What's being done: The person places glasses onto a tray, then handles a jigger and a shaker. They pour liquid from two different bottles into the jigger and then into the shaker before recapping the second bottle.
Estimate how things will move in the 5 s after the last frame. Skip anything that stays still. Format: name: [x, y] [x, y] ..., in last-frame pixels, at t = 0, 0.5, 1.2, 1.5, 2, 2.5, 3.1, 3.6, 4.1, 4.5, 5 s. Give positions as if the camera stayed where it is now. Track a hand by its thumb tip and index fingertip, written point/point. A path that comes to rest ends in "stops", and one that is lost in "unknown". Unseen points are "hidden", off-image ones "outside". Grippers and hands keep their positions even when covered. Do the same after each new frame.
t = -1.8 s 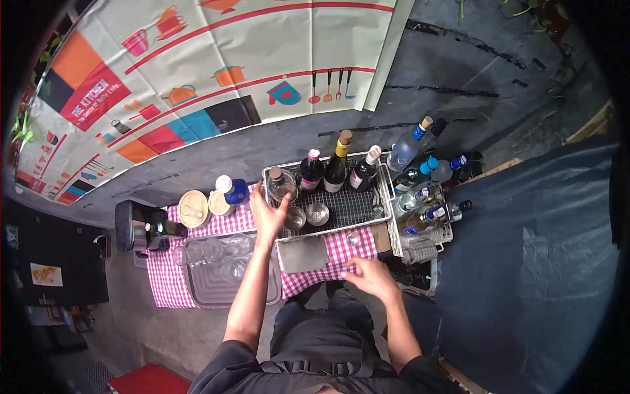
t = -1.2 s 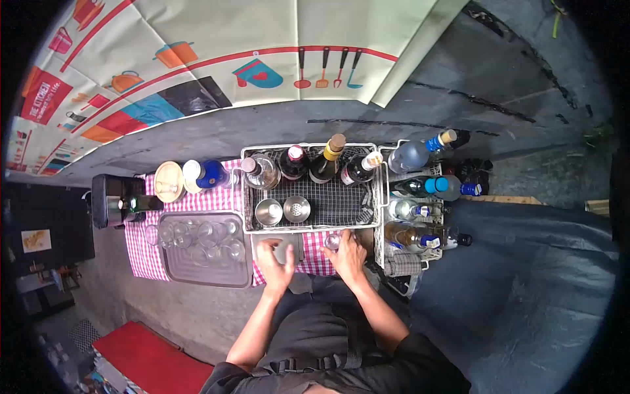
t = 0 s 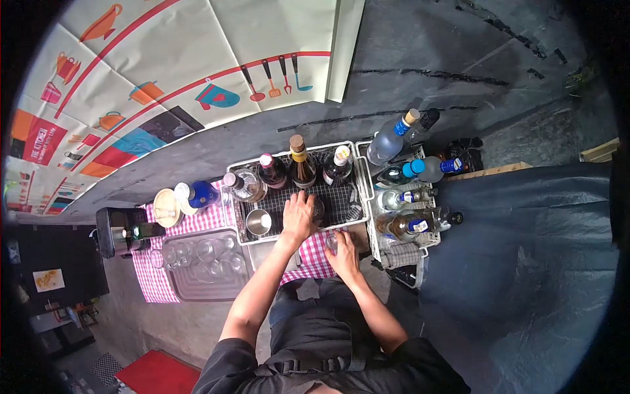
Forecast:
clear glass liquor bottle: [245, 185] [245, 185] [245, 185] [245, 185] [245, 185] [246, 185] [240, 198] [262, 289] [242, 338] [248, 351] [290, 369]
brown-topped cork stopper: [229, 179] [229, 179] [229, 179] [229, 179] [229, 179] [234, 177] [219, 195] [240, 289] [218, 332] [230, 349] [277, 393]
steel shaker cup: [258, 223] [259, 221] [267, 259] [308, 257] [308, 251] stops
left hand: [315, 222]/[312, 195] [273, 226]/[245, 206] [277, 270]/[251, 244] [311, 269]/[294, 246] [305, 267]/[283, 250] [250, 185]/[231, 173] [235, 195]/[228, 187] [249, 305]/[236, 290] [236, 349]/[236, 338] [246, 350]/[243, 346] [293, 370]/[283, 364]
right hand: [327, 248]/[335, 230] [328, 247]/[334, 230] [327, 246]/[335, 232] [328, 245]/[336, 232] [331, 247]/[336, 232] [334, 258]/[347, 237] [335, 271]/[343, 256] [262, 311]/[259, 266] [242, 355]/[233, 318] [242, 363]/[247, 346] outside/[278, 383]

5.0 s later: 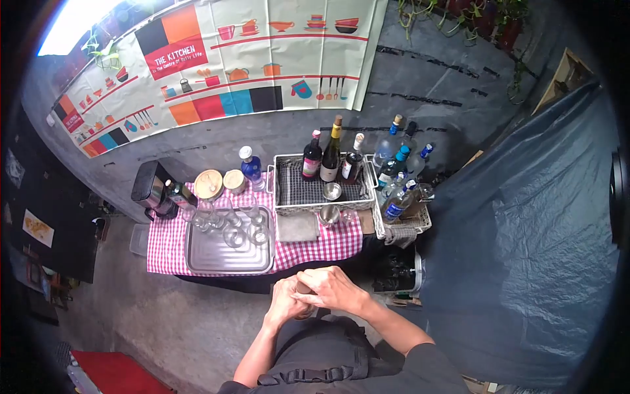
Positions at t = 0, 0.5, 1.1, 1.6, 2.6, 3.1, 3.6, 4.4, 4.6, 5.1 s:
clear glass liquor bottle: [306, 308] [297, 287] [291, 276] [296, 275] [294, 276] [292, 274] [290, 260] [301, 243] [302, 241] [304, 238]
brown-topped cork stopper: [303, 287] [299, 259] hidden hidden hidden hidden [351, 251] [361, 213] stops
left hand: [313, 295]/[304, 288] [312, 273]/[303, 265] [300, 257]/[293, 256] [304, 256]/[297, 255] [304, 256]/[301, 255] [306, 258]/[301, 254] [299, 250]/[297, 249] [305, 227]/[304, 229] [305, 225]/[304, 227] [310, 219]/[307, 222]
right hand: [296, 296]/[304, 281] [289, 270]/[303, 253] [284, 250]/[298, 244] [289, 248]/[300, 242] [292, 244]/[304, 242] [296, 240]/[307, 243] [351, 248]/[350, 249] [357, 223]/[364, 210] [351, 222]/[357, 206] [347, 222]/[352, 207]

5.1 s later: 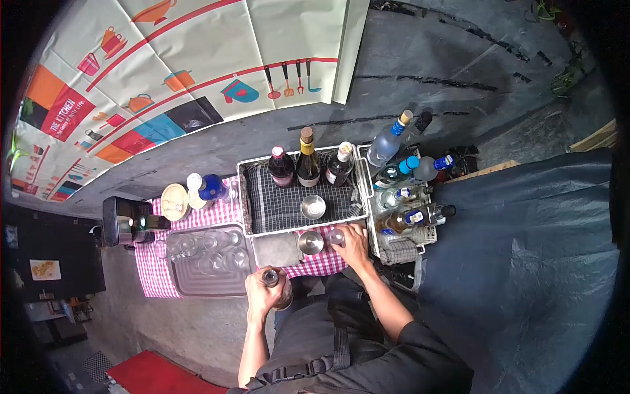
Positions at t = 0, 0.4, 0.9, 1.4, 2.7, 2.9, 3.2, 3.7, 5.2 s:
small clear glass jigger: [337, 236] [317, 248] [307, 254] [305, 255] [304, 255] [304, 255] [305, 255] [305, 255] [319, 246]
left hand: [283, 273]/[280, 274] [294, 270]/[286, 271] [298, 271]/[285, 270] [298, 271]/[285, 267] [297, 272]/[284, 265] [296, 271]/[283, 265] [294, 272]/[283, 265] [294, 272]/[284, 264] [286, 273]/[280, 277]
right hand: [334, 245]/[339, 229] [315, 258]/[314, 237] [310, 265]/[303, 244] [310, 265]/[301, 244] [309, 263]/[301, 243] [309, 263]/[301, 243] [309, 263]/[302, 244] [308, 264]/[302, 244] [321, 256]/[316, 235]

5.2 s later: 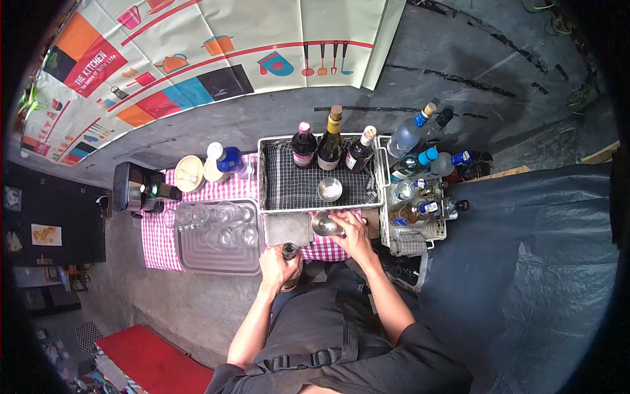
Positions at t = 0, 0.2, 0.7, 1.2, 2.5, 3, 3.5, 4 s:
left hand: [298, 250]/[291, 254] [298, 251]/[291, 256] [303, 248]/[294, 251] [313, 246]/[299, 242] [310, 247]/[300, 241] [312, 242]/[301, 239] stops
right hand: [333, 238]/[331, 215] [332, 237]/[326, 216] [330, 237]/[328, 216] [327, 240]/[320, 220] [328, 240]/[319, 221] [323, 242]/[323, 220] stops

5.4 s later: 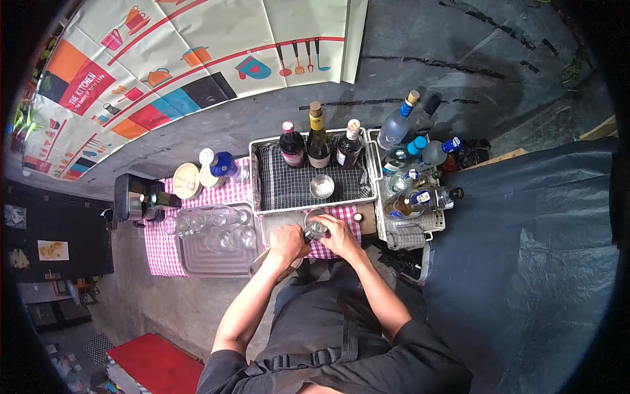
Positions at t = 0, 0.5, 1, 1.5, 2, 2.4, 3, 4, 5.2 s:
clear glass liquor bottle: [278, 260] [278, 259] [283, 259] [293, 258] [291, 260] [287, 259] [282, 260] [280, 260] [293, 256]
right hand: [321, 237]/[312, 219] [321, 236]/[313, 218] [320, 236]/[314, 217] [326, 234]/[326, 209] [323, 234]/[317, 210] [321, 237]/[315, 217] [323, 236]/[317, 218] [325, 236]/[316, 220] [324, 233]/[324, 210]

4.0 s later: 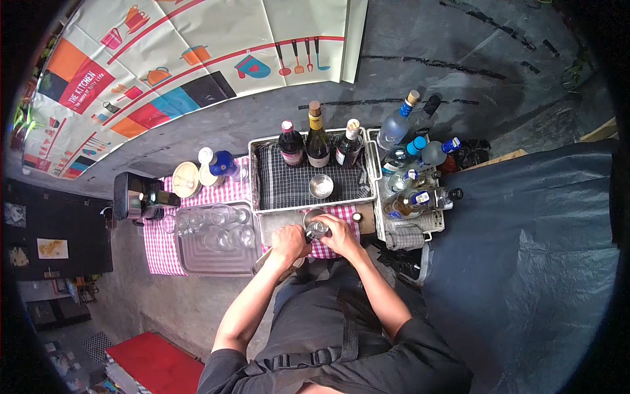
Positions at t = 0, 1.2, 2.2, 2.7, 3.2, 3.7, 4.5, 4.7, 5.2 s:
clear glass liquor bottle: [279, 259] [292, 255] [283, 258] [278, 257] [277, 258] [277, 258] [280, 256] [287, 254] [287, 254]
right hand: [323, 236]/[314, 219] [322, 233]/[323, 210] [320, 233]/[312, 215] [323, 233]/[312, 216] [323, 233]/[312, 216] [321, 234]/[312, 217] [318, 234]/[313, 214] stops

